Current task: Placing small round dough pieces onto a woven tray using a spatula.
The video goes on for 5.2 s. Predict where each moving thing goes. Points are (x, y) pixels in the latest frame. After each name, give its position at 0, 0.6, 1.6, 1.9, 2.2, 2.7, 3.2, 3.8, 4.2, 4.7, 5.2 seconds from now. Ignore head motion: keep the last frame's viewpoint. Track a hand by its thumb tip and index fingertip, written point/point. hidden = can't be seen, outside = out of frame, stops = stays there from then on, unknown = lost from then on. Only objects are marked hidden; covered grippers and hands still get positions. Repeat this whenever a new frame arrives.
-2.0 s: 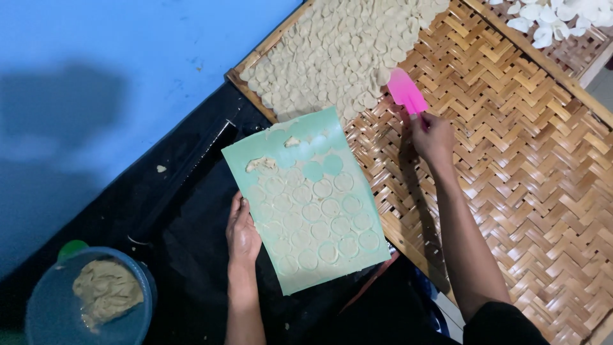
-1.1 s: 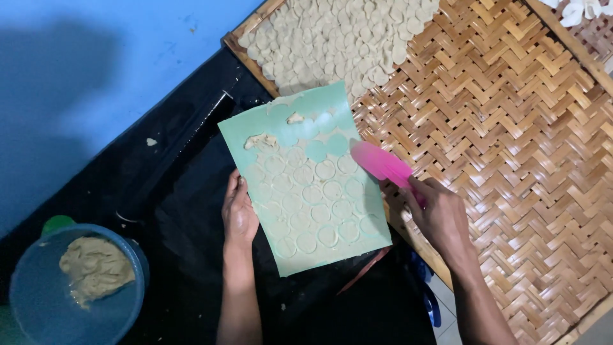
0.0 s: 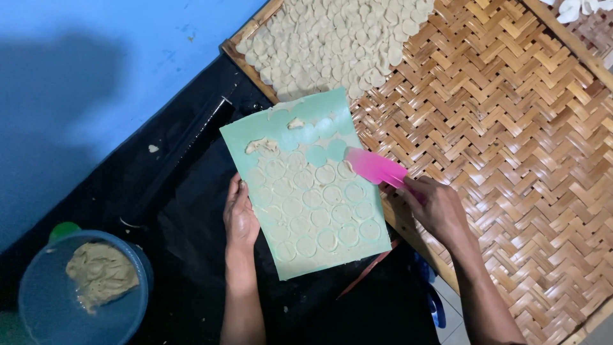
pink spatula: (380, 170) (382, 165) (438, 59) (417, 87) (365, 161) (364, 172) (356, 178) (414, 109) (438, 56) (444, 53) (366, 123)
round dough piece: (326, 174) (326, 174) (326, 174) (326, 174) (326, 174) (326, 174) (324, 175) (387, 89) (415, 35) (413, 34) hidden
right hand: (402, 192)/(404, 182) (404, 188)/(395, 187) (442, 87)/(450, 77) (428, 118)/(435, 108) (389, 186)/(391, 172) (384, 195)/(389, 183) (377, 196)/(378, 185) (422, 139)/(429, 133) (441, 81)/(446, 79) (446, 88)/(454, 75) (370, 153)/(380, 141)

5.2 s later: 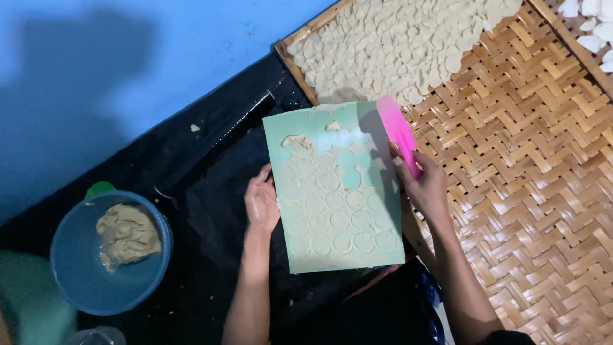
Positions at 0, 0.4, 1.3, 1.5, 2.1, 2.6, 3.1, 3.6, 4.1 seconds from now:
pink spatula: (399, 132) (382, 136) (358, 159) (356, 157) (348, 153) (353, 151) (374, 145) (382, 137) (356, 147)
round dough piece: (325, 161) (325, 161) (325, 161) (325, 161) (321, 158) (325, 151) (346, 139) (352, 130) (326, 145)
left hand: (260, 173)/(278, 163) (265, 152)/(283, 147) (261, 148)/(287, 139) stops
right hand: (399, 162)/(411, 152) (391, 169)/(400, 160) (380, 180)/(380, 168) (380, 178)/(379, 166) (374, 164)/(374, 154) (375, 167)/(379, 163) (396, 164)/(393, 159) (398, 156)/(404, 152) (382, 165)/(382, 160)

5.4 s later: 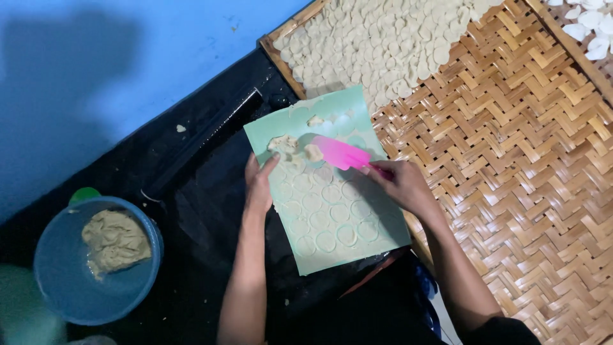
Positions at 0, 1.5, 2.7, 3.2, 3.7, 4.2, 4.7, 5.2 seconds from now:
pink spatula: (346, 156) (472, 74) (334, 159) (342, 156) (311, 131) (315, 129) (307, 130) (308, 129)
round dough piece: (313, 152) (451, 51) hidden hidden hidden hidden hidden hidden
left hand: (277, 157)/(274, 142) (300, 164)/(265, 143) (298, 160)/(264, 141) (296, 156)/(264, 139) (295, 156)/(266, 137) (290, 155)/(266, 126) (293, 163)/(291, 162) (291, 163)/(288, 163)
right hand: (365, 173)/(369, 170) (474, 97)/(483, 92) (359, 182)/(358, 168) (362, 181)/(366, 170) (311, 170)/(317, 153) (309, 158)/(309, 148) (307, 164)/(303, 157) (315, 155)/(314, 152)

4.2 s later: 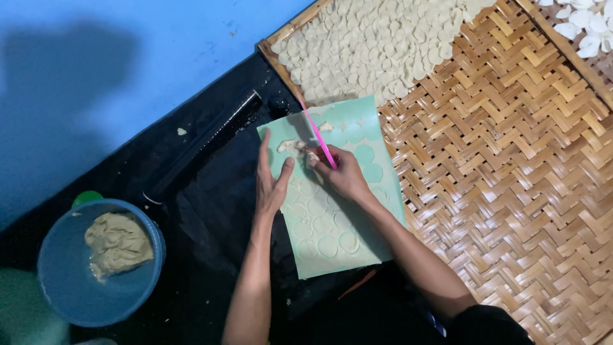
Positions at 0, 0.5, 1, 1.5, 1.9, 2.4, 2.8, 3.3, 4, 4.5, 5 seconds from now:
pink spatula: (317, 133) (309, 134) (310, 134) (332, 119) (347, 118) (343, 129) (290, 156) (279, 154) (361, 101) (451, 26) (456, 13)
green plastic sheet with cut dough: (332, 187) (335, 188) (335, 187) (335, 186) (336, 186) (336, 187) (335, 186) (338, 189) (341, 192) (343, 188) (345, 188)
round dough piece: (312, 158) (306, 167) (304, 164) (303, 165) (303, 166) (302, 165) hidden hidden hidden (457, 54) hidden
left hand: (292, 159)/(269, 131) (296, 167)/(293, 166) (294, 167)/(291, 167) (294, 166)/(292, 165) (293, 166)/(291, 165) (293, 165)/(291, 164) (295, 169)/(295, 161) (297, 170)/(298, 160) (295, 168)/(297, 155) stops
right hand: (311, 162)/(311, 152) (309, 168)/(306, 161) (317, 158)/(316, 156) (347, 152)/(349, 143) (355, 157)/(364, 142) (363, 160)/(368, 152) (329, 176)/(319, 161) (316, 176)/(313, 161) (392, 132)/(385, 117) (464, 57)/(465, 50) (471, 45)/(468, 37)

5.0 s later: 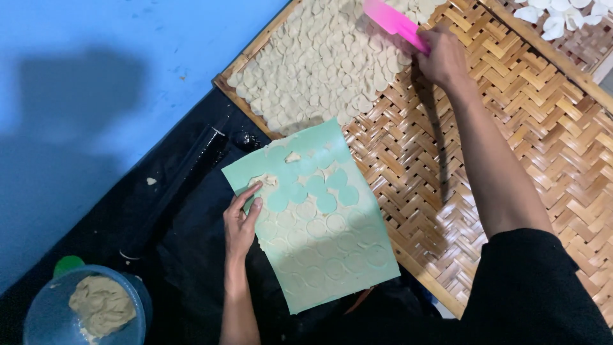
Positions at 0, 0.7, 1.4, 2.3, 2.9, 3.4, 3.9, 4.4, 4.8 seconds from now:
pink spatula: (397, 22) (388, 33) (422, 18) (396, 25) (407, 21) (296, 169) (276, 199) (285, 191) (295, 180)
crumpled dough scrap: (263, 181) (263, 181) (263, 181) (263, 181) (263, 181) (263, 181) (263, 181) (258, 175) (272, 166)
left hand: (260, 200)/(260, 185) (260, 199)/(261, 185) (254, 200)/(230, 176) (254, 201)/(233, 176) (246, 200)/(218, 181) (244, 196)/(242, 179) stops
right hand: (418, 51)/(414, 43) (412, 50)/(420, 16) (436, 53)/(439, 30) (413, 49)/(420, 49) (421, 50)/(425, 39) (324, 191)/(326, 177) (303, 219)/(303, 203) (314, 212)/(311, 194) (320, 198)/(319, 189)

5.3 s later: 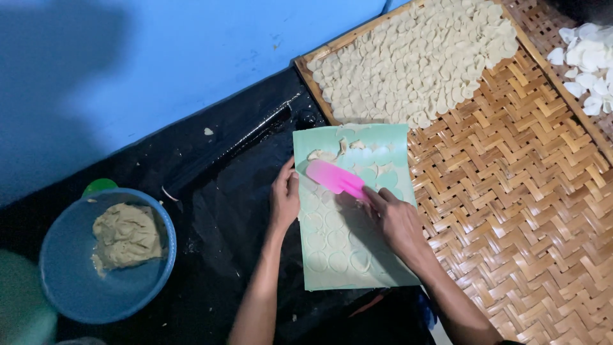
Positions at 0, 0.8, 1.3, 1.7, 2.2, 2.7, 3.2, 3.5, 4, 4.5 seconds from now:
pink spatula: (339, 180) (388, 173) (375, 173) (391, 168) (367, 173) (355, 177) (439, 149) (507, 110) (501, 99) (461, 143)
green plastic sheet with cut dough: (356, 207) (355, 212) (354, 213) (354, 213) (355, 212) (353, 213) (347, 216) (347, 217) (346, 217) (351, 221)
round dough piece: hidden (327, 165) (327, 165) (327, 165) (327, 165) (329, 165) (421, 124) (491, 86) (482, 79) hidden
crumpled dough scrap: (343, 147) (358, 152) (360, 150) (365, 154) stops
left hand: (295, 174)/(298, 157) (296, 175)/(297, 159) (294, 176)/(297, 160) (294, 177)/(297, 160) (294, 177)/(297, 160) (293, 178)/(296, 161) (289, 175)/(295, 165) (289, 177)/(294, 165) (288, 178)/(294, 170) (292, 169)/(303, 171)
right hand: (369, 203)/(368, 187) (405, 200)/(408, 205) (390, 200)/(396, 205) (409, 199)/(407, 199) (386, 208)/(386, 189) (374, 204)/(379, 193) (447, 183)/(448, 176) (504, 140)/(510, 136) (503, 125)/(513, 116) (468, 179)/(475, 166)

